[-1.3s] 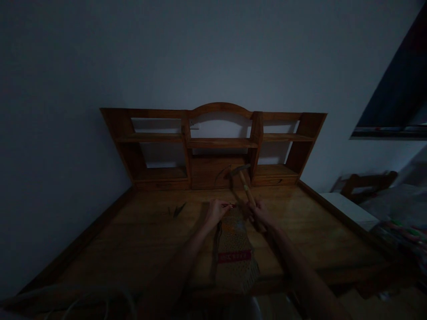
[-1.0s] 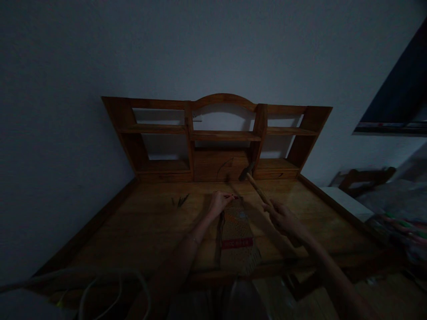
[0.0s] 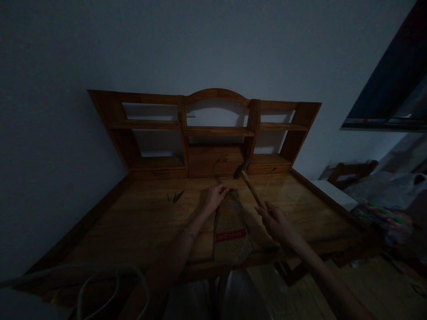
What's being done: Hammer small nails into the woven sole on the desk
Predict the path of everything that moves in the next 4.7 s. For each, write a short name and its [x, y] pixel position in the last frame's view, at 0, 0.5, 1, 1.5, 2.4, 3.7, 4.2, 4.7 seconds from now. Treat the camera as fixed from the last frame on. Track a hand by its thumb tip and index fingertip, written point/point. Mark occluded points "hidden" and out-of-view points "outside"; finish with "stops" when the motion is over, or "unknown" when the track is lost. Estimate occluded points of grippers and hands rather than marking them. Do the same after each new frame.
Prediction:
wooden-handled hammer: [260, 204] [262, 221] [262, 222] [262, 222] [254, 222] [253, 223] [263, 211] [252, 214]
right hand: [257, 207]/[261, 214] [251, 231]/[257, 231] [249, 234]/[257, 232] [249, 233]/[257, 229] [245, 236]/[251, 233] [244, 238]/[250, 234] [260, 218]/[261, 224] [252, 220]/[254, 225]

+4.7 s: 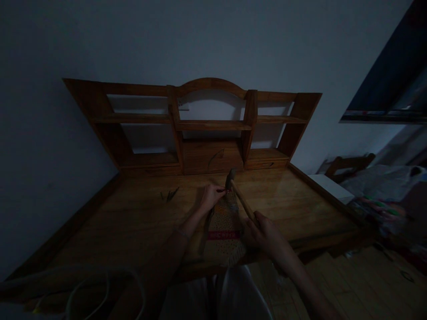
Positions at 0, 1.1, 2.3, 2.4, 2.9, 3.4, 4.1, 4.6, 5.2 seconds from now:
left hand: [226, 191]/[228, 190] [226, 191]/[227, 190] [222, 188]/[223, 187] [222, 187]/[222, 186] [220, 192]/[219, 192] stops
right hand: [249, 219]/[251, 224] [246, 220]/[249, 224] [244, 213]/[247, 219] [245, 214]/[247, 219] [246, 215]/[249, 222] [244, 218]/[245, 222] [240, 218]/[242, 223] stops

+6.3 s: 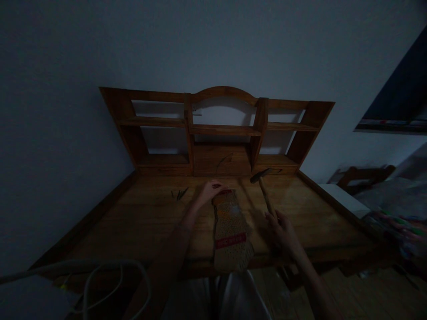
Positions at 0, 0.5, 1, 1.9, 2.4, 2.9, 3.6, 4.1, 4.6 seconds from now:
wooden-handled hammer: [270, 208] [279, 212] [279, 214] [278, 212] [277, 212] [267, 214] [253, 213] stops
right hand: [267, 214]/[267, 219] [277, 216]/[275, 221] [277, 217]/[275, 220] [270, 217]/[269, 218] [273, 215]/[272, 220] [268, 222]/[269, 232] [253, 223]/[254, 229] [252, 221]/[254, 229] [253, 217]/[255, 225]

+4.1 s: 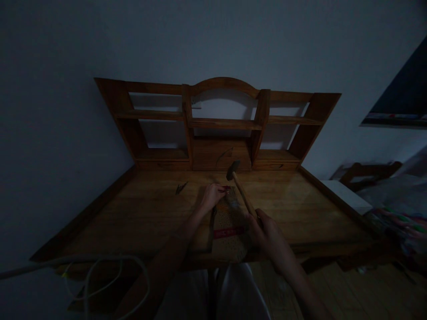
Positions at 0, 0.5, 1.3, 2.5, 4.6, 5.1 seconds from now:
wooden-handled hammer: [251, 207] [252, 205] [247, 215] [272, 212] hidden hidden
right hand: [249, 215]/[251, 223] [250, 211]/[253, 219] [247, 221]/[248, 229] [271, 216]/[268, 224] unknown

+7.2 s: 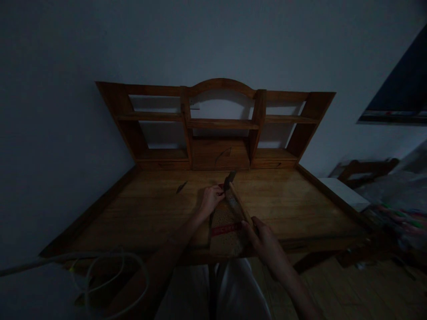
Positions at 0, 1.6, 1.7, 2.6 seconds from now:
wooden-handled hammer: [245, 215] hidden [264, 204] [265, 204]

